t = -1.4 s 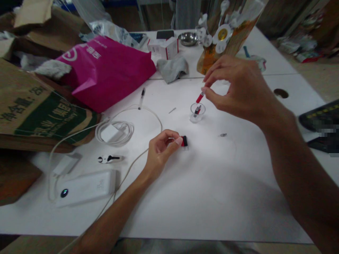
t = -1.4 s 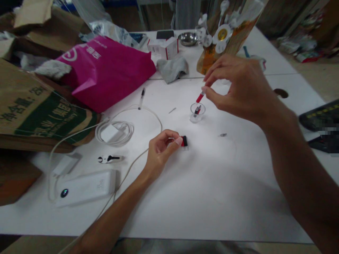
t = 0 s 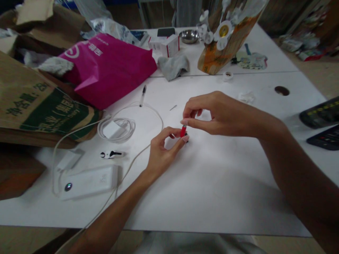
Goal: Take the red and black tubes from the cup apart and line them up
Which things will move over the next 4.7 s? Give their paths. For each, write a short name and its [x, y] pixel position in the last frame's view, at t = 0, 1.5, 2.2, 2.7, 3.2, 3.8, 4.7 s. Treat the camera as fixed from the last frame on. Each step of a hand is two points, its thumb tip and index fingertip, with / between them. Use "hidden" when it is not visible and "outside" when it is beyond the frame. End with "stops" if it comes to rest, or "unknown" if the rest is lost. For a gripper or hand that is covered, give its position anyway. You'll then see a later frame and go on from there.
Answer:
red tube: [183, 131] [187, 135] [185, 132] [185, 133] [187, 133] [187, 134] [184, 142]
small metal tip: [185, 125] hidden [187, 124] [188, 125] [190, 126] [189, 126] [190, 130]
left hand: [190, 137]/[187, 136] [191, 140]/[190, 137] [187, 137]/[188, 130] [189, 137]/[189, 130] [190, 138]/[191, 133] [189, 138]/[191, 132] [182, 144]/[193, 147]
right hand: [186, 124]/[188, 126] [191, 127]/[192, 133] [192, 127]/[186, 130] [192, 126]/[189, 131] [193, 128]/[189, 133] [194, 130]/[187, 132] [192, 135]/[187, 130]

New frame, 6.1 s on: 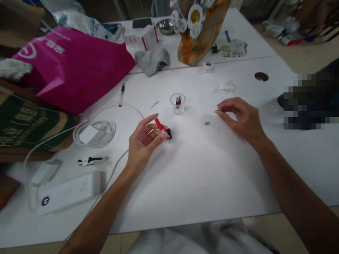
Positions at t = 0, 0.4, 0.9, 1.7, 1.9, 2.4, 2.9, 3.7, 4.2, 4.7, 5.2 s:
red tube: [159, 125] [169, 133] [172, 134] stops
small metal tip: [218, 111] [215, 117] [211, 122] stops
left hand: [169, 135]/[159, 116] [176, 142]/[171, 123] [178, 143]/[174, 127] [177, 143]/[174, 127] [177, 142]/[174, 127] [177, 143]/[174, 127] [177, 143]/[174, 127] [174, 138]/[170, 124] [156, 125]/[154, 121] [154, 124]/[153, 121] [153, 124]/[152, 120]
right hand: [216, 113]/[218, 109] [216, 119]/[216, 118] [214, 124]/[214, 123] [213, 124]/[212, 122] [213, 124]/[212, 122] [210, 125]/[210, 124] [211, 124]/[209, 123] [215, 117]/[214, 113] [228, 100]/[232, 102] [219, 100]/[223, 98] [178, 93]/[185, 80]

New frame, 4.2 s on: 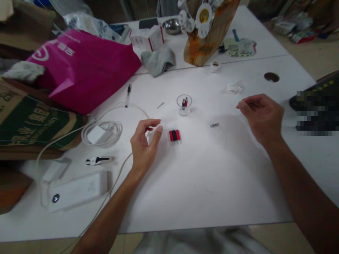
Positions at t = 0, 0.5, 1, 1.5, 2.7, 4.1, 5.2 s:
right hand: [237, 103]/[241, 104] [227, 102]/[232, 101] [186, 95]/[193, 82] [183, 102]/[188, 92] [183, 104]/[185, 97] [183, 100]/[179, 99] [183, 101]/[178, 98]

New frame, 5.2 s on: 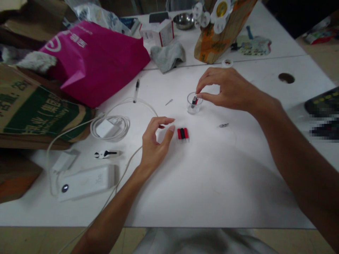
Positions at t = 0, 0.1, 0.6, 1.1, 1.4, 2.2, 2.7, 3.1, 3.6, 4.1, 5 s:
red tube: [197, 101] [197, 101] [196, 101] [196, 100] [197, 100] [204, 87] [189, 115] [182, 128] [180, 130] [183, 132] [182, 129]
small metal tip: [198, 96] [198, 96] [198, 96] [198, 96] [198, 95] [208, 80] [192, 107] [183, 121] [181, 124] [183, 126] [183, 123]
left hand: [176, 126]/[174, 122] [176, 126]/[174, 122] [176, 126]/[175, 123] [176, 126]/[174, 122] [176, 126]/[174, 122] [175, 127]/[174, 122] [181, 130]/[180, 123] [186, 135]/[183, 130] stops
right hand: [196, 98]/[190, 95] [196, 99]/[190, 95] [194, 99]/[193, 97] [195, 98]/[194, 97] [196, 95]/[194, 96] [210, 79]/[202, 85] [197, 106]/[193, 110] [188, 119]/[184, 123] [186, 123]/[183, 125] stops

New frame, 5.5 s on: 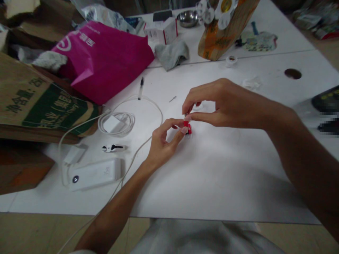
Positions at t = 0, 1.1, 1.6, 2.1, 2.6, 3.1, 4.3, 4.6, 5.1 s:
red tube: [185, 124] [185, 124] [185, 124] [184, 123] [185, 122] [179, 119] [189, 121] [192, 122] [196, 127]
small metal tip: hidden hidden hidden hidden [188, 115] [198, 105] [243, 110] [237, 115] [233, 119]
left hand: [190, 129]/[188, 126] [189, 130]/[188, 125] [187, 130]/[189, 125] [185, 128]/[189, 122] [184, 126]/[188, 122] [181, 122]/[181, 116] [199, 137]/[187, 114] [199, 138]/[194, 118] [200, 136]/[198, 121]
right hand: [191, 118]/[185, 121] [188, 119]/[184, 122] [189, 119]/[184, 124] [189, 118]/[187, 119] [193, 117]/[189, 119] [202, 110]/[198, 108] [240, 112]/[241, 109] [235, 117]/[236, 116] [233, 122]/[231, 120]

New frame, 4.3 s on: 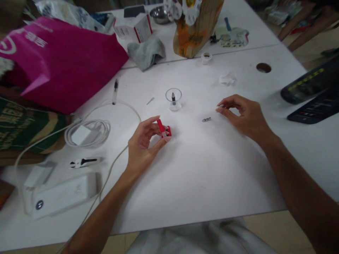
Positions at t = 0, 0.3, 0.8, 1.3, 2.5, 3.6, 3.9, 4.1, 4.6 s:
red tube: [161, 126] [167, 127] [174, 130] [174, 130] stops
small metal tip: [219, 108] [214, 114] [211, 118] stops
left hand: [174, 142]/[161, 118] [177, 141]/[170, 121] [180, 139]/[175, 123] [180, 139]/[175, 124] [179, 141]/[173, 125] [179, 141]/[173, 126] [178, 141]/[173, 125] [176, 138]/[169, 124] [141, 120]/[152, 124]
right hand: [216, 110]/[218, 108] [212, 116]/[213, 115] [211, 121]/[209, 119] [211, 121]/[207, 118] [211, 121]/[210, 119] [211, 121]/[207, 119] [211, 120]/[208, 116] [214, 117]/[212, 113] [237, 90]/[232, 99]

